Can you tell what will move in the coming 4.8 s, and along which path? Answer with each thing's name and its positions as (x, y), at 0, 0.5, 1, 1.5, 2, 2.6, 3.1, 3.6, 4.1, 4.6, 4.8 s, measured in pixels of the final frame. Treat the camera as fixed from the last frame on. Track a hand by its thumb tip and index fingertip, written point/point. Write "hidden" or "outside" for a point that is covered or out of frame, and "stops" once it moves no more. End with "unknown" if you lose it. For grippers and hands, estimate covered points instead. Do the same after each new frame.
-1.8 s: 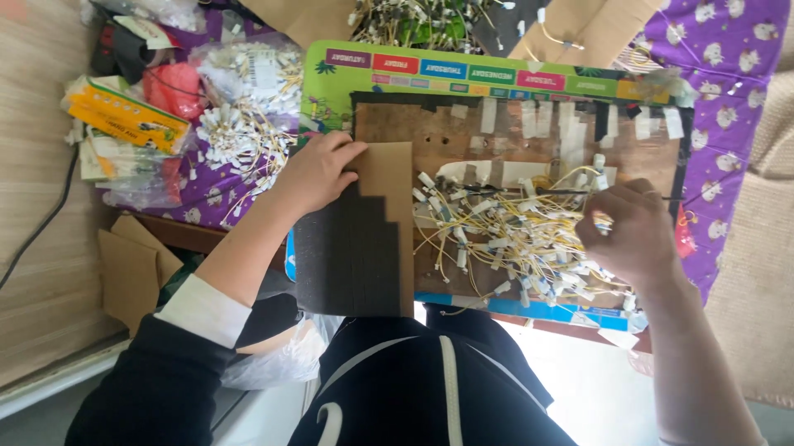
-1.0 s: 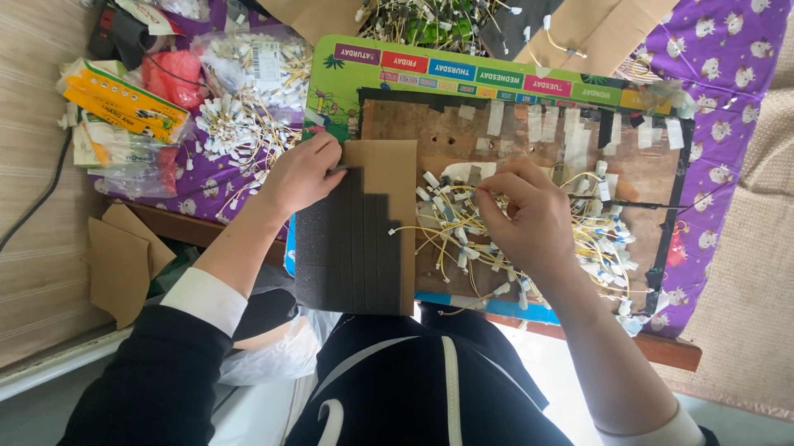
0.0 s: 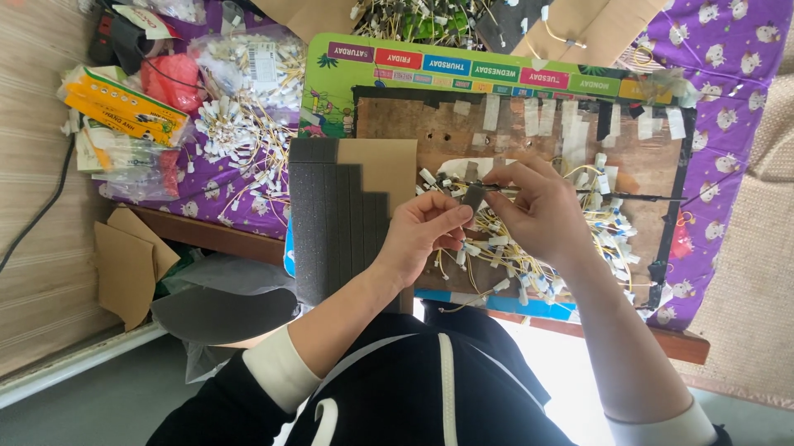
yellow wire with white connectors: (479, 186) (479, 187) (490, 206) (488, 217) (479, 229) hidden hidden hidden hidden hidden hidden
dark gray foam strip: (473, 197) (473, 189) (488, 202) (488, 212) hidden hidden hidden hidden hidden hidden hidden
yellow wire with white connectors: hidden hidden hidden hidden hidden (412, 232) (437, 235) (466, 185) (478, 186) stops
dark gray foam strip: hidden hidden hidden hidden hidden hidden hidden (421, 192) (473, 195) stops
left hand: (472, 211)/(463, 212) (476, 193)/(460, 206) (453, 172)/(494, 196) (459, 180)/(480, 162) (495, 243)/(512, 197) (373, 217)/(390, 189) (373, 226)/(374, 208) (421, 210)/(407, 207) (469, 207)/(461, 208) (476, 190)/(458, 203) (466, 193)/(474, 228)
right hand: (490, 197)/(484, 180) (494, 194)/(489, 189) (505, 209)/(500, 211) (510, 224)/(503, 229) (496, 234)/(487, 246) (421, 234)/(424, 232) (454, 239)/(451, 237) (486, 192)/(485, 191) (493, 193)/(486, 180) (493, 194)/(487, 188) (497, 188)/(492, 184)

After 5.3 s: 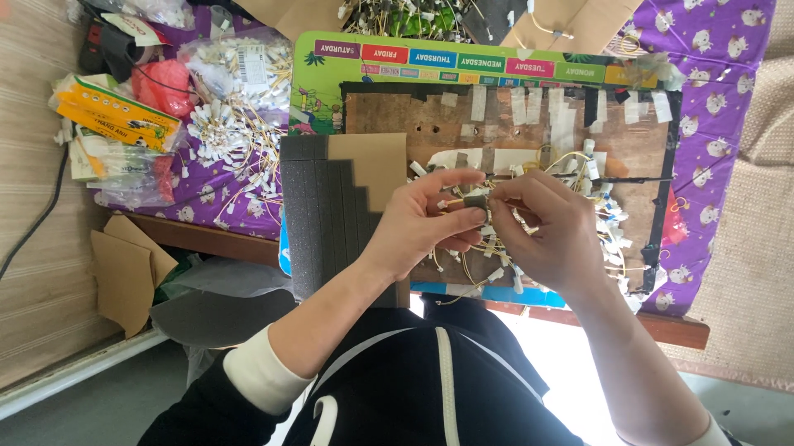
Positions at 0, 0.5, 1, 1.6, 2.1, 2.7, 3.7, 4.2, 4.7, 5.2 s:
yellow wire with white connectors: hidden hidden hidden (425, 232) (452, 177) (452, 176) (465, 177) (470, 201) (474, 205) (465, 212)
dark gray foam strip: hidden hidden hidden hidden hidden (413, 183) (460, 180) (471, 203) (478, 200) hidden
left hand: (484, 220)/(480, 177) (445, 189)/(456, 151) (443, 141)/(437, 118) (355, 214)/(367, 193) (359, 214)/(354, 205) (409, 194)/(395, 175) (466, 185)/(449, 192) (441, 166)/(478, 186) (442, 168)/(470, 162) (487, 220)/(501, 203)
right hand: (497, 201)/(490, 201) (487, 209)/(482, 210) (516, 183)/(507, 168) (435, 231)/(427, 233) (460, 182)/(456, 186) (464, 178)/(461, 186) (477, 184)/(476, 178) (492, 200)/(489, 201) (498, 209)/(494, 212) (490, 219)/(480, 227)

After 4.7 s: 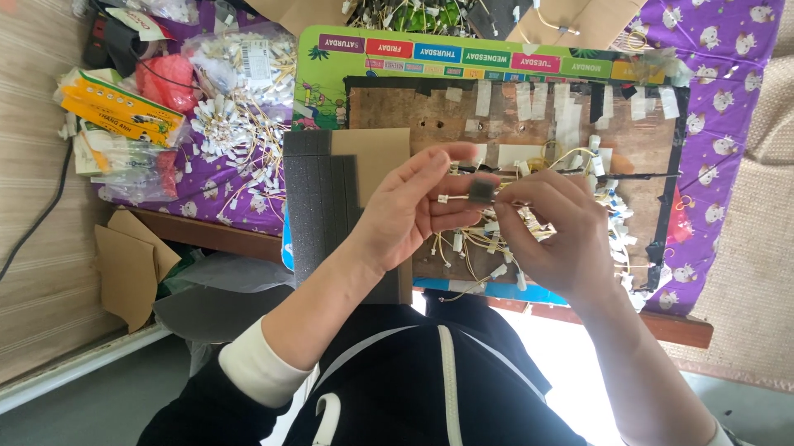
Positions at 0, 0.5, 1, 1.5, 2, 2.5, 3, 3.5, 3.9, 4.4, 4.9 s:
yellow wire with white connectors: hidden hidden hidden hidden (472, 198) (462, 167) (467, 166) (470, 168) (472, 171) (470, 197) (472, 199)
dark gray foam strip: hidden hidden hidden hidden hidden hidden (455, 182) (463, 177) (467, 173) (474, 198) (474, 198)
left hand: (445, 157)/(473, 152) (489, 210)/(504, 192) (365, 145)/(371, 121) (345, 192)/(343, 173) (462, 227)/(438, 156) (440, 158)/(409, 131) (458, 206)/(442, 198) (465, 186)/(451, 193) (462, 175)/(470, 212) (482, 217)/(484, 177) (462, 207)/(471, 155)
right hand: (500, 200)/(497, 203) (493, 210)/(482, 218) (430, 212)/(431, 205) (458, 205)/(454, 202) (492, 177)/(534, 117) (463, 170)/(462, 164) (485, 171)/(476, 159) (484, 175)/(480, 159) (489, 167)/(482, 166) (494, 193)/(490, 194) (491, 208)/(492, 212)

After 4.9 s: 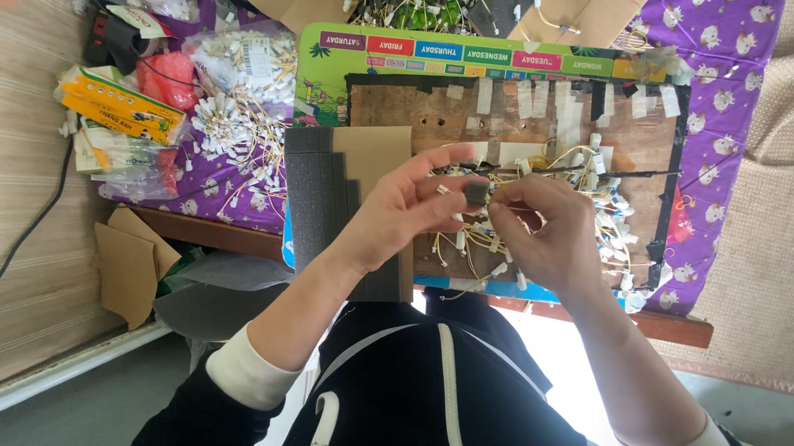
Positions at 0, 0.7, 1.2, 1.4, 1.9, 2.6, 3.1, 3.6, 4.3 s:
yellow wire with white connectors: (473, 195) (446, 49) hidden hidden hidden hidden hidden hidden hidden
dark gray foam strip: (475, 193) (448, 49) hidden hidden hidden hidden hidden hidden hidden
yellow wire with white connectors: hidden hidden (566, 179) (580, 157) (450, 165) (454, 166) (467, 163) stops
dark gray foam strip: hidden hidden hidden hidden hidden (430, 185) (457, 176) (462, 174) (464, 166)
left hand: (464, 202)/(472, 150) (419, 79)/(414, 48) (336, 186)/(346, 153) (339, 187)/(343, 146) (342, 190)/(323, 181) (427, 199)/(415, 199) (457, 191)/(445, 193) (460, 189)/(448, 192) (441, 160)/(476, 183)
right hand: (492, 203)/(493, 208) (589, 180)/(584, 179) (589, 183)/(576, 179) (586, 163)/(582, 148) (456, 164)/(453, 165) (464, 169)/(464, 174) (482, 174)/(471, 158) (481, 173)/(472, 160) (484, 162)/(479, 161)

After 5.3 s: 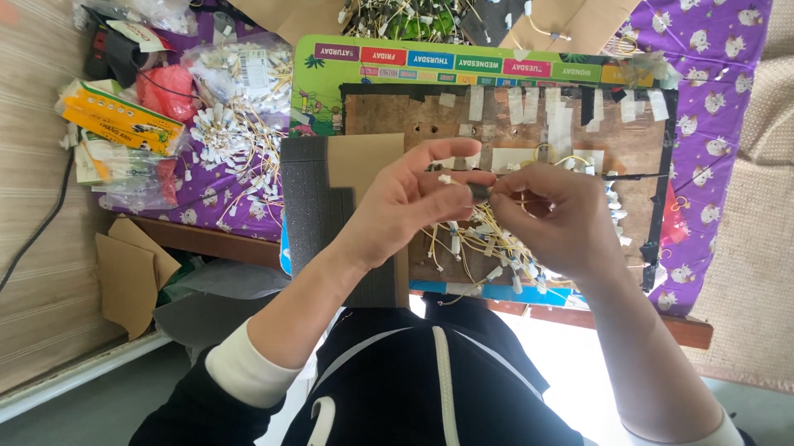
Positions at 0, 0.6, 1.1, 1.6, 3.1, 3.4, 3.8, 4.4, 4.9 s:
yellow wire with white connectors: (474, 188) (380, 73) (358, 66) stops
dark gray foam strip: (478, 192) (374, 88) (363, 80) stops
yellow wire with white connectors: hidden hidden (557, 182) (457, 177) (465, 170) (470, 194) (471, 186) (406, 131) (387, 68)
dark gray foam strip: hidden hidden hidden hidden (461, 172) (467, 196) (476, 184) (423, 121) (391, 83)
left hand: (466, 195)/(476, 146) (398, 121)/(383, 69) (354, 217)/(361, 186) (354, 224)/(338, 212) (440, 177)/(470, 200) (451, 179)/(477, 181) (446, 168)/(463, 148) (429, 128)/(435, 119) (366, 224)/(370, 191)
right hand: (495, 200)/(493, 200) (587, 202)/(563, 191) (573, 197)/(565, 200) (468, 174)/(465, 173) (483, 167)/(476, 166) (485, 189)/(480, 191) (494, 199)/(490, 198) (569, 192)/(563, 186) (567, 197)/(559, 194)

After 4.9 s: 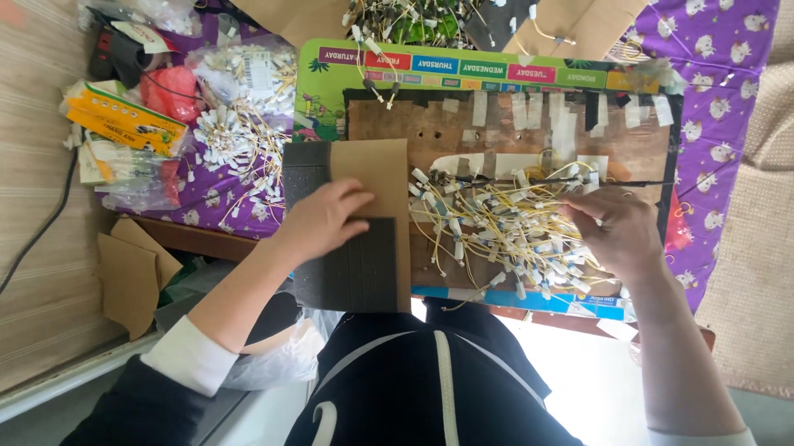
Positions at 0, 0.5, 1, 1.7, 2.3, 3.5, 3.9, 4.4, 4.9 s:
yellow wire with white connectors: (556, 201) (453, 180) (452, 180) (466, 177) (467, 177) (468, 203) (464, 203) hidden hidden
dark gray foam strip: hidden hidden (420, 214) (458, 189) (461, 186) (467, 205) (468, 202) hidden hidden
left hand: (367, 228)/(371, 194) (376, 246)/(387, 228) (417, 231)/(407, 225) (457, 203)/(450, 203) (463, 196)/(451, 204) (471, 221)/(475, 184) (434, 171)/(463, 152) (448, 161)/(451, 146) (381, 245)/(389, 211)
right hand: (569, 202)/(561, 199) (458, 181)/(454, 169) (473, 192)/(459, 175) (479, 184)/(469, 150) (480, 184)/(474, 170) (482, 200)/(481, 201) (485, 213)/(486, 213) (559, 198)/(555, 189) (628, 211)/(616, 207)

